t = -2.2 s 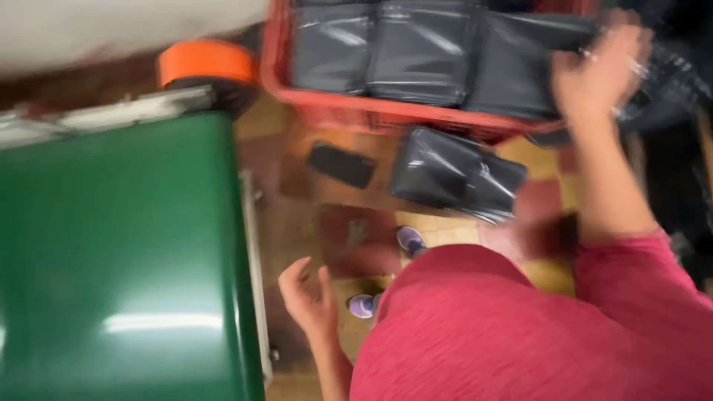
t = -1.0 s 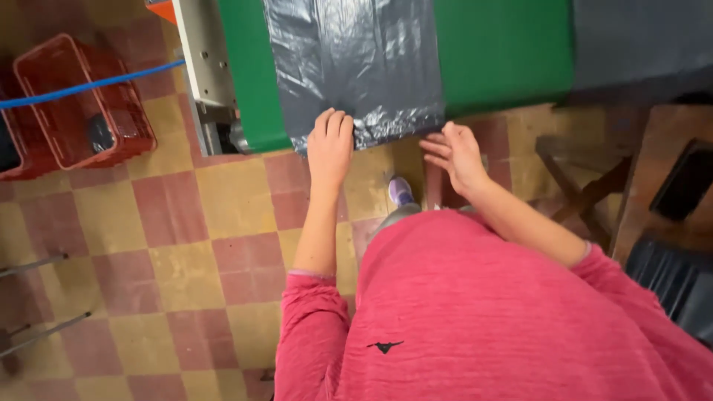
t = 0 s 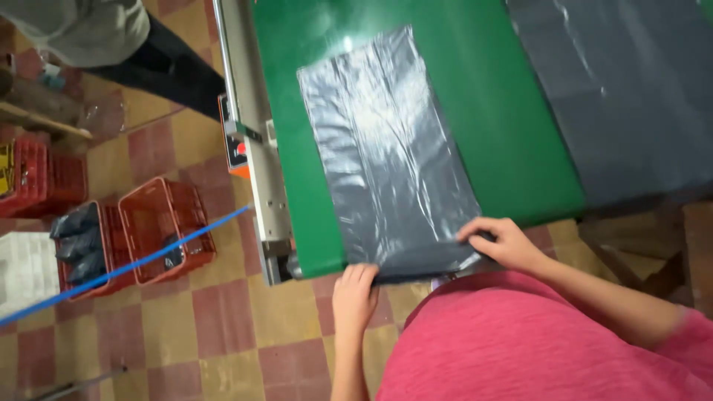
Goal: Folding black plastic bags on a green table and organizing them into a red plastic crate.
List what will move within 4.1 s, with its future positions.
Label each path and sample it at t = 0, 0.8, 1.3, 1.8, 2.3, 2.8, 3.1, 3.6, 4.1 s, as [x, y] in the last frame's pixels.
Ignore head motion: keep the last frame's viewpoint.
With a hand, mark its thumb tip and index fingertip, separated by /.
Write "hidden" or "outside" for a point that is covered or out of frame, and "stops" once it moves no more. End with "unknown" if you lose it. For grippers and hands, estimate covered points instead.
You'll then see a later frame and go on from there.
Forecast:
black plastic bag: [387, 156] [385, 134] [392, 129] [396, 118] [428, 152] [428, 136] [392, 177] stops
black plastic bag: [622, 95] [622, 95] [622, 95] [622, 95] [622, 95] [622, 95] [622, 95] [549, 92] [511, 79]
left hand: [373, 280]/[373, 262] [314, 116]/[305, 108] [295, 141]/[339, 126] [357, 166]/[332, 147] [396, 161]/[402, 176] [390, 122]/[378, 138] [492, 188]/[491, 157] [569, 175]/[590, 157] [461, 28]/[447, 29]
right hand: [472, 236]/[462, 231] [388, 79]/[384, 51] [414, 92]/[409, 85] [454, 131]/[447, 125] [431, 196]/[419, 186] [450, 148]/[438, 154] [570, 208]/[542, 209] outside/[704, 130] outside

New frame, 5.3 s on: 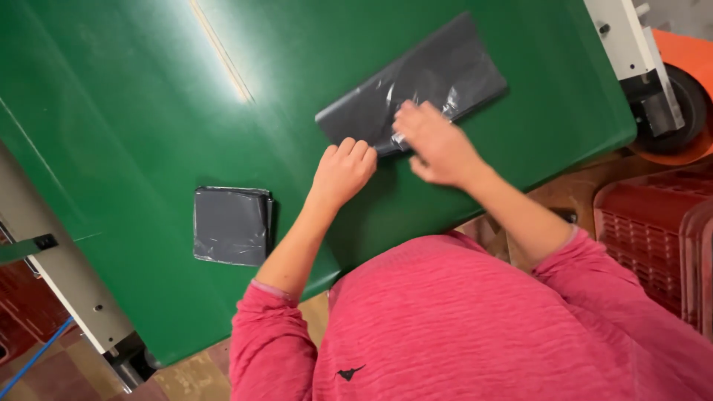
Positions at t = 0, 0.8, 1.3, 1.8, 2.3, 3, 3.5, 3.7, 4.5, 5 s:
black plastic bag: [232, 225] [232, 225] [219, 284] [247, 227] [310, 317] outside outside hidden hidden hidden
black plastic bag: [412, 91] [450, 118] [236, 226] [250, 224] [318, 319] outside outside hidden hidden hidden
left hand: [371, 163]/[366, 161] [421, 107]/[401, 100] [206, 237]/[181, 241] [230, 219]/[208, 213] [315, 324]/[308, 312] outside outside outside outside outside
right hand: [419, 153]/[402, 125] [457, 142]/[460, 131] [269, 233]/[271, 197] [262, 237]/[266, 196] [329, 322]/[341, 288] outside outside outside outside outside

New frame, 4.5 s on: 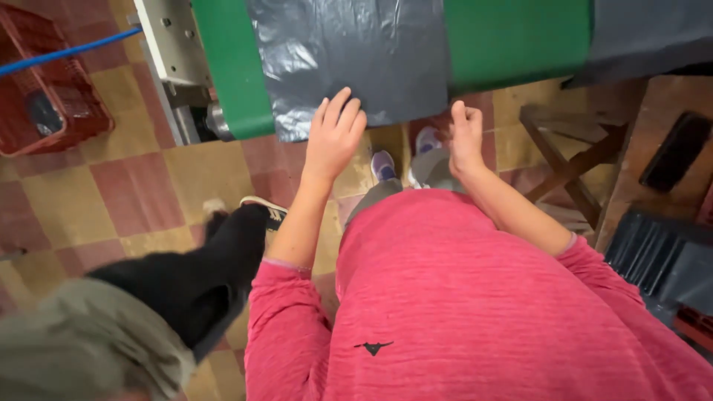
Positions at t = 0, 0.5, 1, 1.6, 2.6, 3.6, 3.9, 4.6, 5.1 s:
black plastic bag: [351, 58] [339, 28] outside outside outside outside outside stops
black plastic bag: [652, 36] [652, 36] [652, 36] [652, 36] [652, 36] [652, 36] outside outside outside
left hand: [357, 119]/[360, 111] [367, 148]/[364, 132] [221, 54]/[212, 35] outside outside outside [532, 89]/[583, 63] outside outside
right hand: [460, 101]/[458, 111] [430, 113]/[451, 94] [418, 12]/[406, 19] outside outside [471, 95]/[458, 116] [604, 86]/[581, 81] outside outside

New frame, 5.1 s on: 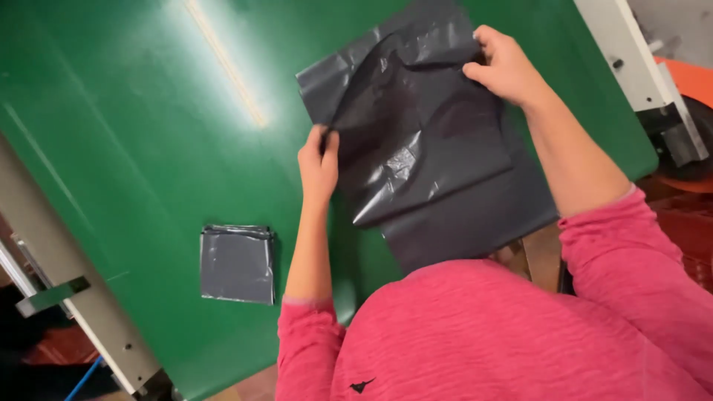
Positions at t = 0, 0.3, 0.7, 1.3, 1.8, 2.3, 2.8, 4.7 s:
black plastic bag: [237, 264] [237, 264] [237, 264] [237, 264] [237, 264] [237, 264] [237, 264] [312, 317]
black plastic bag: [421, 134] [464, 166] [470, 178] [454, 150] [457, 128] [410, 90] [423, 121] [284, 165]
left hand: [334, 139]/[332, 129] [394, 238]/[409, 216] [391, 93]/[377, 64] [414, 78]/[403, 43] [455, 175]/[463, 146] [351, 90]/[345, 89] [330, 121]/[370, 107] [265, 351]/[263, 336]
right hand: [466, 75]/[469, 58] [589, 170]/[571, 170] [585, 229]/[579, 223] [568, 227]/[549, 210] [545, 171]/[529, 163] outside [449, 74]/[445, 60] [325, 169]/[308, 172]

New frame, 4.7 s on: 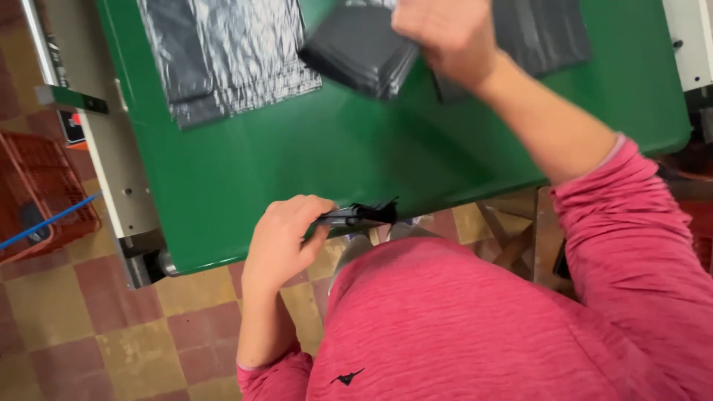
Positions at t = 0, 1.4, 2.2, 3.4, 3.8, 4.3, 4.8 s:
black plastic bag: [354, 216] [351, 124] [351, 124] [531, 159] [593, 212] [569, 209] [569, 209]
black plastic bag: [359, 50] [491, 115] [489, 129] [572, 170] [608, 208] [568, 204] [568, 204]
black plastic bag: [228, 53] [228, 53] [228, 53] [228, 53] [228, 53] [246, 132] [237, 91]
left hand: [324, 225]/[328, 209] [430, 145]/[435, 142] [459, 123]/[450, 101] [532, 153]/[548, 133] [443, 238]/[440, 228] [286, 192]/[248, 160] [278, 190]/[276, 168]
right hand: [422, 53]/[404, 51] [498, 163]/[482, 159] [500, 130]/[544, 93] [533, 177]/[561, 148] [603, 229]/[610, 228] [450, 202]/[478, 169] [343, 175]/[323, 150]

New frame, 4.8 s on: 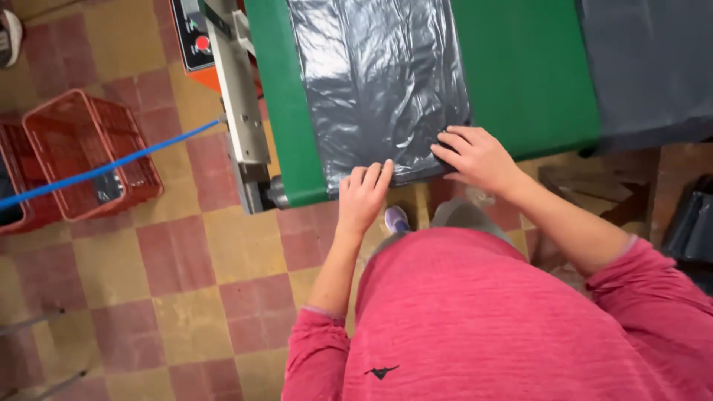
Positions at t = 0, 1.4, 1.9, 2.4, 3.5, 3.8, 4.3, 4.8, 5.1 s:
black plastic bag: [384, 89] [410, 24] [456, 77] [476, 77] [430, 96] [430, 96] [430, 96] [476, 132] [525, 122]
black plastic bag: [652, 69] [652, 69] [652, 69] [652, 69] outside outside outside [683, 66] outside
left hand: [385, 183]/[388, 161] [263, 25]/[323, 17] [383, 145]/[378, 140] [428, 59]/[402, 73] outside outside [488, 40]/[478, 3] [432, 120]/[423, 99] [467, 134]/[472, 109]
right hand: [453, 171]/[438, 145] [472, 69]/[475, 65] [416, 159]/[407, 120] [482, 113]/[475, 107] outside outside [682, 8]/outside [612, 95]/[613, 73] outside

